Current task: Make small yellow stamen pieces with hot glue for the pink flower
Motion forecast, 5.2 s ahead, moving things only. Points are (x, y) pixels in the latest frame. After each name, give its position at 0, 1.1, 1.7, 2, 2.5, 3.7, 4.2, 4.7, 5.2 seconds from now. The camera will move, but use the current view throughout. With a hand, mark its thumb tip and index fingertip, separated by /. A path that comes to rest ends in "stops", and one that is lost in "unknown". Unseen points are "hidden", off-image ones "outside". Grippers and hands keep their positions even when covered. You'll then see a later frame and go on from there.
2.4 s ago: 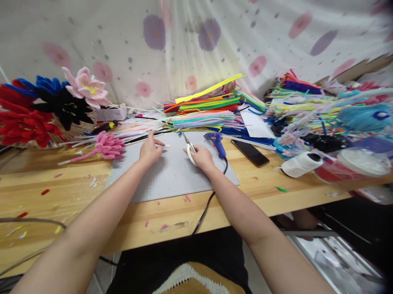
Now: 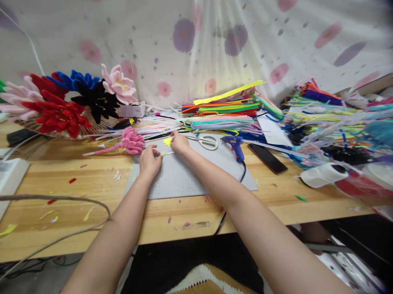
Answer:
left hand: (161, 156)/(159, 147) (160, 154)/(154, 145) (177, 163)/(178, 147) (179, 163)/(179, 143) (181, 163)/(177, 143) (179, 163)/(178, 148) stops
right hand: (174, 143)/(171, 136) (182, 159)/(180, 151) (187, 164)/(182, 157) (186, 164)/(180, 153) (186, 159)/(182, 152) (187, 161)/(183, 151) (185, 162)/(182, 153) stops

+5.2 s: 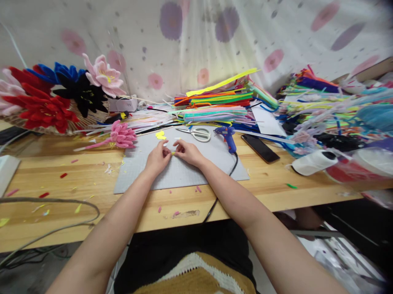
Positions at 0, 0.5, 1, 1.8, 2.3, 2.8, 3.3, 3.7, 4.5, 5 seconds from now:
white-handled scissors: (196, 133) (196, 133) (194, 132) (161, 145) (157, 144) (159, 144) (185, 134) (200, 132) stops
small yellow stamen piece: (173, 153) (169, 149) (157, 144) (138, 141) (136, 142) (136, 144) (147, 143) (182, 146) hidden hidden
left hand: (171, 154)/(170, 142) (166, 152)/(161, 142) (154, 147)/(146, 143) (138, 143)/(134, 142) (135, 145)/(131, 143) (135, 146)/(131, 144) (146, 145)/(139, 145) (179, 149)/(172, 140) (178, 145)/(179, 136) (177, 144)/(180, 138)
right hand: (174, 154)/(173, 147) (185, 143)/(183, 137) (201, 134)/(201, 132) (158, 147)/(167, 156) (154, 145)/(164, 153) (156, 146)/(167, 152) (181, 137)/(187, 137) (199, 136)/(202, 135) stops

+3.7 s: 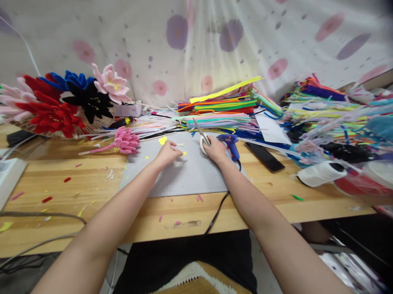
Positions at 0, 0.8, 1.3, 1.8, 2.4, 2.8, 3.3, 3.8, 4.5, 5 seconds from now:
small yellow stamen piece: hidden hidden hidden hidden (165, 142) (163, 142) (168, 154) (173, 160) stops
left hand: (182, 156)/(175, 147) (181, 152)/(182, 143) (180, 150)/(183, 144) (174, 145)/(175, 138) (162, 143)/(167, 136) (161, 142)/(165, 135) (170, 154)/(171, 144) (174, 163)/(175, 152) (171, 164)/(173, 154) (172, 164)/(173, 154)
right hand: (202, 143)/(205, 142) (202, 144)/(204, 142) (202, 144)/(204, 143) (202, 144)/(205, 142) (203, 145)/(206, 141) (201, 146)/(203, 143) (186, 152)/(184, 141) (180, 161)/(176, 153) (181, 165)/(176, 156) (181, 164)/(176, 156)

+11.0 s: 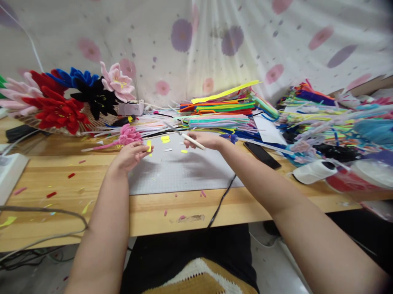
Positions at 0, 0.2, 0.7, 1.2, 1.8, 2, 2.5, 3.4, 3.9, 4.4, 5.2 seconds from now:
white-handled scissors: (192, 141) (177, 148) (171, 147) (171, 146) (170, 146) (170, 146) (169, 140) (203, 141) stops
small yellow stamen piece: (149, 146) (145, 145) (145, 149) (145, 149) (144, 149) (143, 149) (137, 150) (184, 151) stops
left hand: (149, 148)/(144, 146) (145, 147)/(142, 145) (145, 150)/(141, 147) (144, 150)/(142, 146) (144, 149)/(141, 146) (144, 149)/(141, 146) (137, 149)/(136, 146) (183, 152)/(183, 141) (184, 152)/(188, 142) (183, 149)/(188, 142) (175, 150)/(179, 142)
right hand: (184, 146)/(186, 145) (174, 153)/(177, 156) (170, 153)/(174, 155) (167, 153)/(172, 154) (165, 153)/(171, 153) (166, 153)/(171, 153) (165, 146)/(172, 148) (206, 145)/(207, 141) stops

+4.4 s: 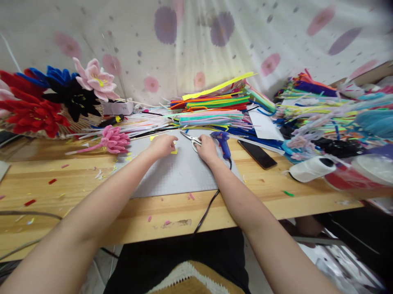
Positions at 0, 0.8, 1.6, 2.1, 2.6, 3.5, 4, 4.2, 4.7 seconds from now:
left hand: (172, 149)/(177, 142) (163, 151)/(168, 142) (167, 151)/(170, 146) (167, 151)/(169, 143) (164, 148)/(162, 142) (143, 166)/(145, 160) (142, 152)/(142, 148) (143, 146)/(142, 139) (143, 151)/(137, 145)
right hand: (197, 144)/(198, 141) (197, 145)/(198, 141) (197, 145)/(198, 142) (196, 143)/(197, 138) (173, 156)/(171, 145) (177, 150)/(173, 145) (176, 152)/(173, 148) (175, 153)/(172, 149) (193, 151)/(192, 148)

